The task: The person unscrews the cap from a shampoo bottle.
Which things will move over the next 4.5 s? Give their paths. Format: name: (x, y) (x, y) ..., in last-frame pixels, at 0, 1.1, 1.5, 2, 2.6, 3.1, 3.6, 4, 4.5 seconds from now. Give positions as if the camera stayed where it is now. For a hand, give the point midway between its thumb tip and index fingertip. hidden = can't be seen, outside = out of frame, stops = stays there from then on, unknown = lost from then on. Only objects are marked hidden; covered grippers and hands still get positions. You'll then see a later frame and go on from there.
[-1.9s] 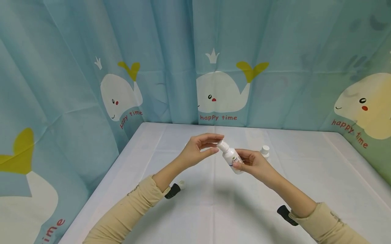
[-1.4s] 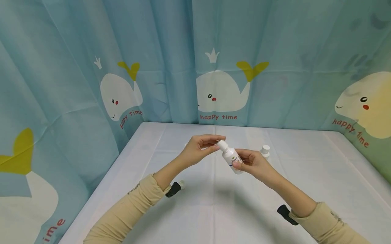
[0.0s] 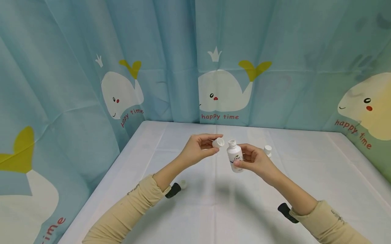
small white bottle: (235, 157) (238, 156) (236, 159) (233, 157) (232, 154) (228, 153) (225, 155) stops
white screw cap: (219, 142) (220, 155) (221, 164) (219, 164) (222, 173) (222, 180) (224, 185) stops
left hand: (220, 144) (222, 157) (223, 165) (221, 167) (223, 176) (223, 183) (225, 188) stops
right hand: (233, 156) (235, 156) (233, 160) (232, 158) (231, 154) (227, 152) (224, 154) stops

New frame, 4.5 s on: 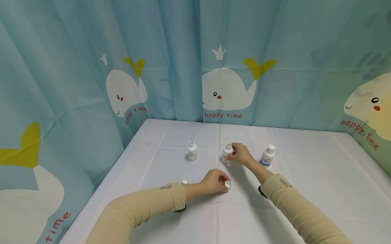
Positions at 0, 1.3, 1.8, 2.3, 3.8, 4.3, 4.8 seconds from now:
left hand: (228, 188) (228, 189) (229, 189) (230, 179) (242, 165) (249, 160) (255, 150)
right hand: (227, 154) (229, 154) (230, 157) (234, 161) (251, 172) (261, 173) (269, 172)

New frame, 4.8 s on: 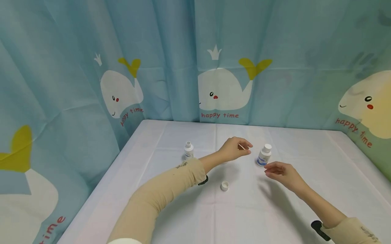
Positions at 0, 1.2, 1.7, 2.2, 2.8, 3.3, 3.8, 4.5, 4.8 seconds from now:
white bottle with blue label: (265, 155) (265, 155) (264, 157) (265, 157) (266, 154) (265, 155) (263, 156) (258, 162) (253, 164)
white screw cap: (268, 147) (268, 147) (268, 147) (268, 148) (270, 143) (268, 144) (266, 144) (257, 148) (250, 149)
left hand: (252, 150) (266, 141) (270, 145) (270, 148) (274, 143) (272, 144) (271, 145) (262, 150) (254, 151)
right hand: (265, 172) (272, 154) (266, 156) (263, 157) (265, 153) (263, 153) (261, 156) (254, 162) (250, 163)

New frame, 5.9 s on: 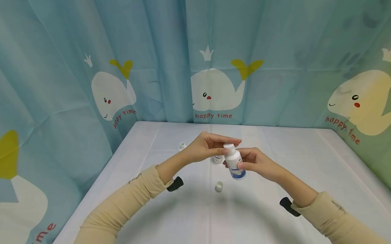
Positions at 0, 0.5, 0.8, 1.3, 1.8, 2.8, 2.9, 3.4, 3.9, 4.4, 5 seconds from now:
white bottle with blue label: (235, 163) (234, 163) (233, 161) stops
left hand: (233, 148) (232, 150) (231, 149) (228, 151) (229, 143) (229, 143) (229, 143) (228, 147) (228, 150) (225, 152) (225, 141)
right hand: (232, 161) (231, 161) (228, 159) (228, 159) (227, 153) (229, 154) (229, 154) (229, 156) stops

